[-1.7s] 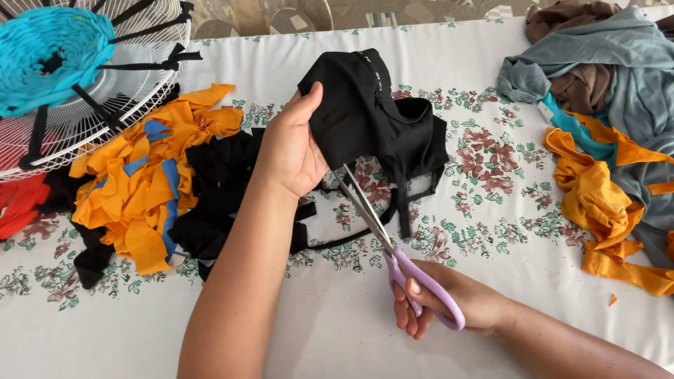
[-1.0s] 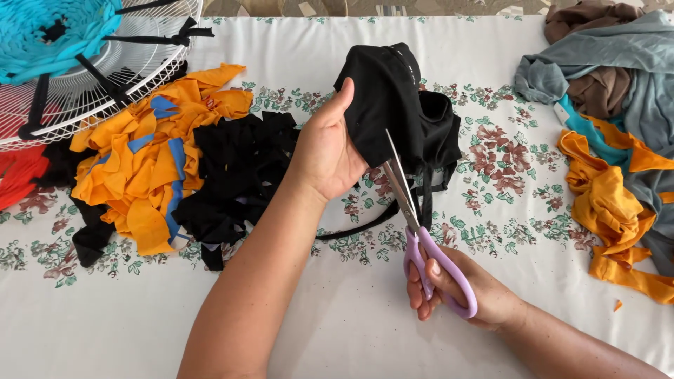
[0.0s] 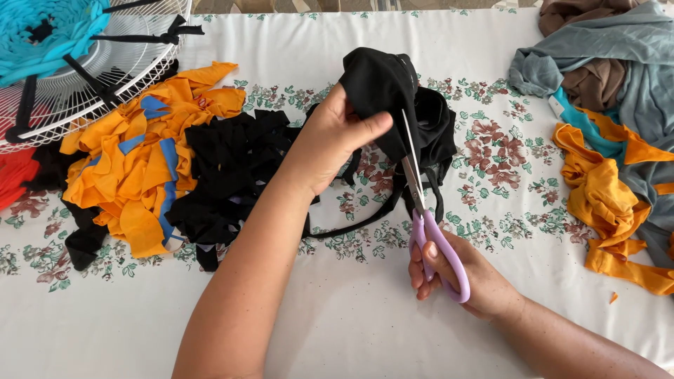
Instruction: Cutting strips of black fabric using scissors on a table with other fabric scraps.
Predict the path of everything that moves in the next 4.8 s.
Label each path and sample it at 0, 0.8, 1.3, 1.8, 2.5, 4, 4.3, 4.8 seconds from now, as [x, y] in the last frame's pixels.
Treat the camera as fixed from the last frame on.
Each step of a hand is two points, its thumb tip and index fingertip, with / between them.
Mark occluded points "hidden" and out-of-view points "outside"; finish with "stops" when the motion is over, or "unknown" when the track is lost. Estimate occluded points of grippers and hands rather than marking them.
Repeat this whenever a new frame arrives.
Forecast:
purple-handled scissors: [422, 212] [417, 220] [416, 226] [414, 225] [415, 229] [424, 216] stops
black garment: [402, 111] [397, 111] [398, 115] [395, 117] [395, 112] [404, 120] [408, 124] [412, 132]
left hand: [387, 123]/[387, 90] [367, 141]/[378, 86] [365, 162]/[377, 82] [360, 155]/[377, 89] [364, 156]/[377, 79] [389, 152]/[384, 100] [392, 161]/[390, 106] [400, 179]/[398, 125]
right hand: [428, 242]/[417, 258] [423, 256]/[416, 267] [423, 263]/[418, 273] [421, 262]/[417, 271] [419, 266]/[418, 279] [427, 256]/[421, 267] [426, 253]/[432, 280] [431, 248]/[425, 268]

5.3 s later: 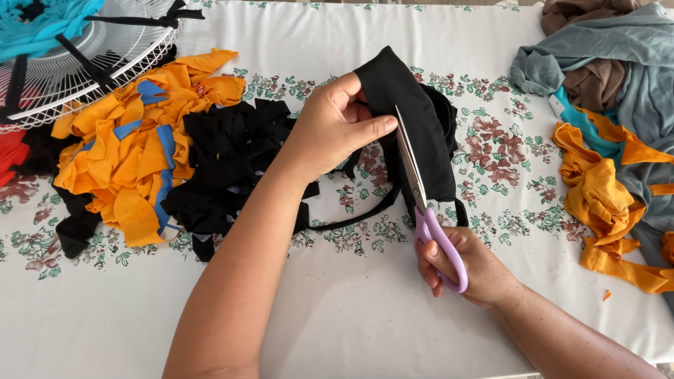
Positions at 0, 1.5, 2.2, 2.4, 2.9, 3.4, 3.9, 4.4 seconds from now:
purple-handled scissors: [423, 208] [425, 208] [433, 205] [435, 199] [423, 211] [423, 207] [419, 208] [426, 208]
left hand: [395, 124]/[392, 95] [394, 102]/[396, 89] [406, 159]/[397, 130] [410, 171]/[408, 134] [341, 67]/[380, 77] [366, 92]/[384, 108] [381, 109]/[378, 106] [409, 161]/[390, 133]
right hand: [424, 244]/[426, 269] [426, 244]/[428, 269] [433, 239]/[429, 262] [442, 234]/[432, 258] [425, 245]/[424, 265] [424, 239]/[426, 264] [422, 240]/[423, 263] [430, 242]/[426, 265]

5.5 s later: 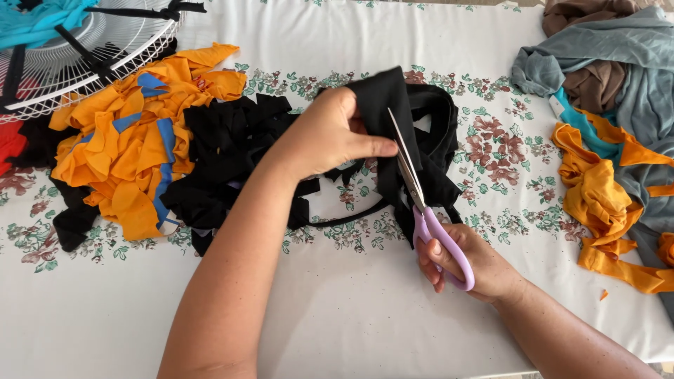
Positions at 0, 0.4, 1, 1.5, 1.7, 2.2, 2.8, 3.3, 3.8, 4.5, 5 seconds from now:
purple-handled scissors: [422, 210] [423, 210] [422, 208] [418, 209] [421, 208] [424, 206] [423, 203] [426, 199] [424, 203] [429, 199] [436, 186]
black garment: [411, 132] [411, 131] [411, 135] [406, 136] [411, 136] [417, 140] [413, 143] [416, 143] [421, 147] [409, 142] [409, 142]
cut black fabric strip: hidden hidden hidden hidden hidden hidden hidden hidden [359, 146] [385, 178] [378, 168]
left hand: [397, 152]/[382, 122] [394, 164]/[392, 130] [419, 166]/[398, 140] [382, 140]/[382, 110] [391, 164]/[394, 131] [397, 178]/[402, 141] [375, 95]/[394, 76] [393, 132]/[401, 88] [374, 93]/[401, 110] [397, 163]/[401, 181] [382, 144]/[406, 134]
right hand: [428, 241]/[424, 264] [424, 244]/[428, 269] [427, 241]/[428, 268] [422, 242]/[427, 267] [428, 238]/[422, 265] [433, 236]/[425, 265] [424, 236]/[425, 259] [432, 230]/[426, 259] [444, 231]/[428, 260] [453, 233]/[414, 244] [495, 217]/[425, 240]

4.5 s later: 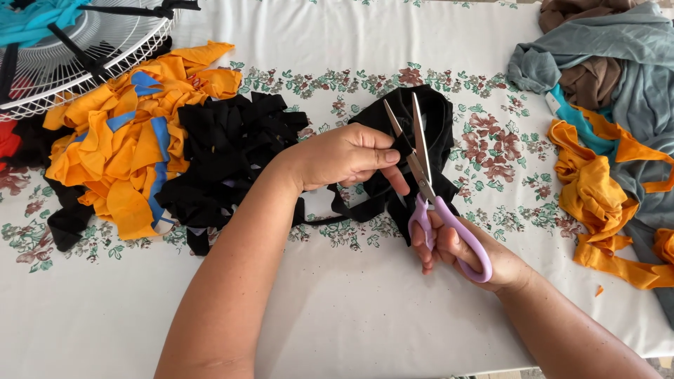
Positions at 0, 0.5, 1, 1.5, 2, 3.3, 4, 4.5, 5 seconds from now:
purple-handled scissors: [429, 195] [436, 182] [432, 188] [445, 164] [467, 167] [451, 143] [485, 152] [567, 141] [537, 142]
black garment: [411, 132] [411, 132] [411, 132] [411, 132] [434, 148] [383, 136] [389, 162] stops
cut black fabric strip: [384, 174] [378, 164] [377, 175] [368, 192] [298, 179] hidden hidden hidden hidden
left hand: [397, 158]/[401, 176] [381, 140]/[406, 129] [391, 143]/[413, 137] [373, 223]/[351, 182] [256, 165]/[259, 160] [387, 169]/[390, 161] [363, 164]/[368, 110] [330, 129]/[335, 104] [348, 142]/[340, 144]
right hand: [453, 228]/[414, 240] [495, 212]/[425, 235] [461, 223]/[427, 241] [437, 188]/[422, 214] [433, 204]/[440, 205] [411, 166]/[437, 146] [436, 187]/[436, 190] [485, 158]/[500, 170] [451, 174]/[473, 174]

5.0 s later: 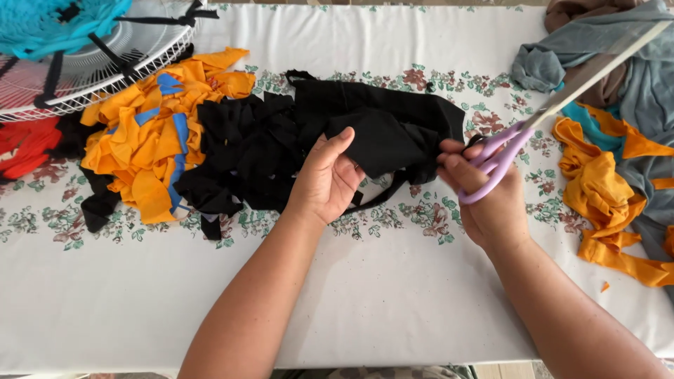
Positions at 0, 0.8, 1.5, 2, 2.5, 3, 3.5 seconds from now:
purple-handled scissors: [529, 124] [398, 197] [392, 205] [393, 199] [393, 200] [396, 198] [401, 195]
black garment: [381, 128] [379, 120] [373, 109] [379, 112] [378, 110] [383, 110] [383, 113]
left hand: [351, 125]/[345, 129] [320, 116]/[311, 92] [321, 139]/[322, 95] [342, 151]/[342, 98] [349, 146]/[333, 92] [361, 153]/[328, 93] [372, 166]/[341, 92]
right hand: [449, 158]/[470, 157] [417, 218]/[417, 252] [420, 231]/[404, 263] [406, 230]/[407, 258] [402, 233]/[407, 257] [401, 230]/[404, 257] [408, 225]/[404, 249]

